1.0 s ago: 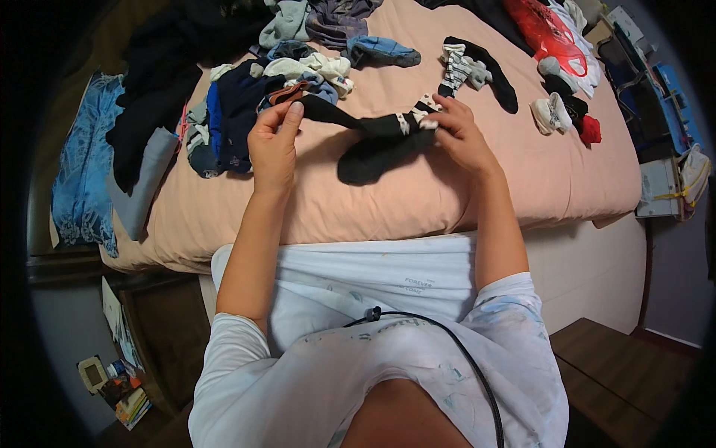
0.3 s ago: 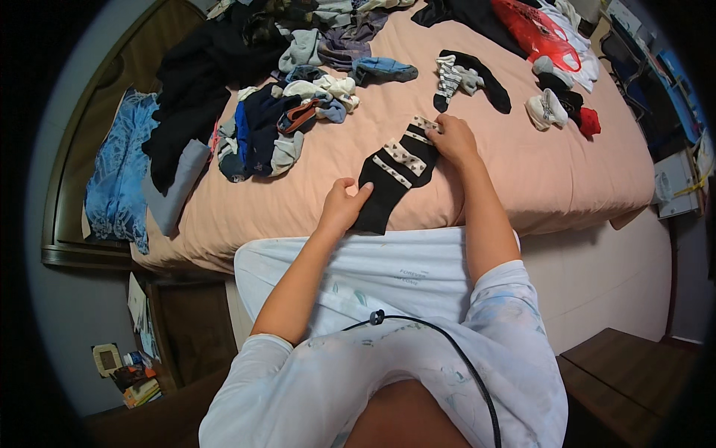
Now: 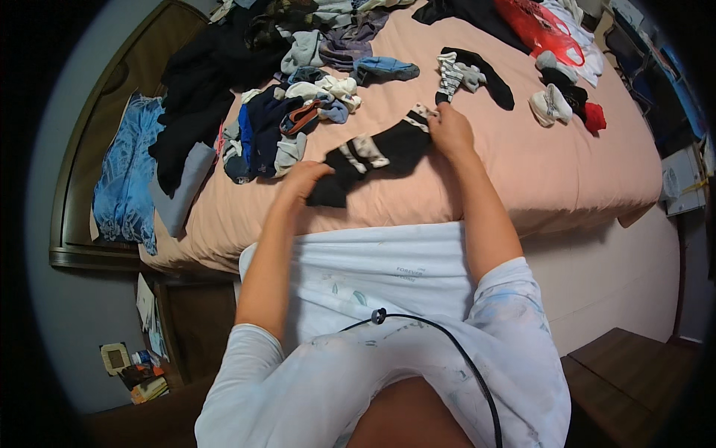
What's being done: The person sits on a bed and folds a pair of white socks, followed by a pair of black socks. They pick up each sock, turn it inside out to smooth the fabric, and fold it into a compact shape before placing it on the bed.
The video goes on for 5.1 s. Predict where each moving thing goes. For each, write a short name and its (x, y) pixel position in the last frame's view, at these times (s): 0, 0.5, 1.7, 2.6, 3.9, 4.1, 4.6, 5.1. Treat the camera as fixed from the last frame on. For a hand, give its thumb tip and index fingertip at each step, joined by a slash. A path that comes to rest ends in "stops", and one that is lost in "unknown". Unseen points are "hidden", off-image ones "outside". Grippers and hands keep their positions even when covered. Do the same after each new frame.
black sock with dotted cream cuff: (339, 175) (317, 176) (377, 147) (382, 143) (370, 144) (374, 146) (385, 153) (381, 153)
black sock with dotted cream cuff: (401, 149) (382, 171) stops
left hand: (332, 169)/(333, 175) (288, 148)/(302, 151) (324, 146)/(323, 151) (338, 161)/(338, 158) (300, 152)/(302, 150) (311, 155)/(312, 157) (323, 165)/(323, 167) (320, 162)/(315, 163)
right hand: (433, 117)/(436, 115) (375, 190)/(351, 150) (429, 110)/(425, 91) (359, 162)/(360, 166) (433, 102)/(438, 115) (433, 106)/(439, 118) (427, 129)/(434, 111) (414, 141)/(428, 131)

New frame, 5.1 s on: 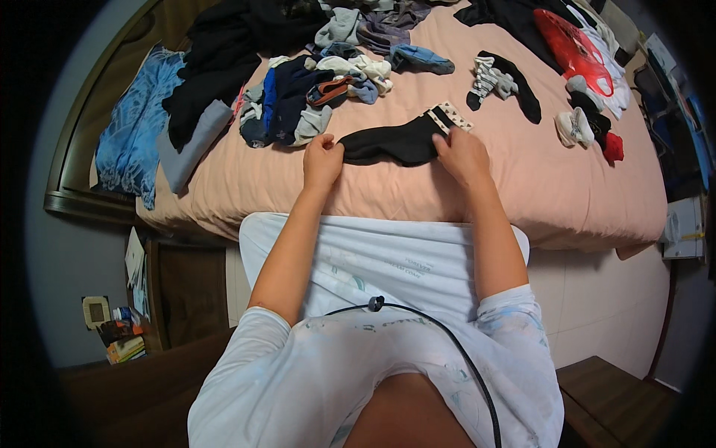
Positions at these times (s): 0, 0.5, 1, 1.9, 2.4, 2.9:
black sock with dotted cream cuff: (403, 141) (410, 124) (412, 136) (426, 132) (428, 133) (417, 136)
black sock with dotted cream cuff: (409, 157) (417, 136) (415, 148) (431, 143) (432, 145) (419, 148)
left hand: (338, 140)/(332, 140) (361, 131)/(363, 141) (369, 155)/(367, 145) (380, 146)/(383, 138) (378, 162)/(386, 154) (365, 147)/(369, 135)
right hand: (438, 135)/(453, 127) (453, 102)/(463, 82) (430, 138)/(430, 132) (445, 148)/(447, 156) (451, 148)/(456, 155) (434, 142)/(437, 132)

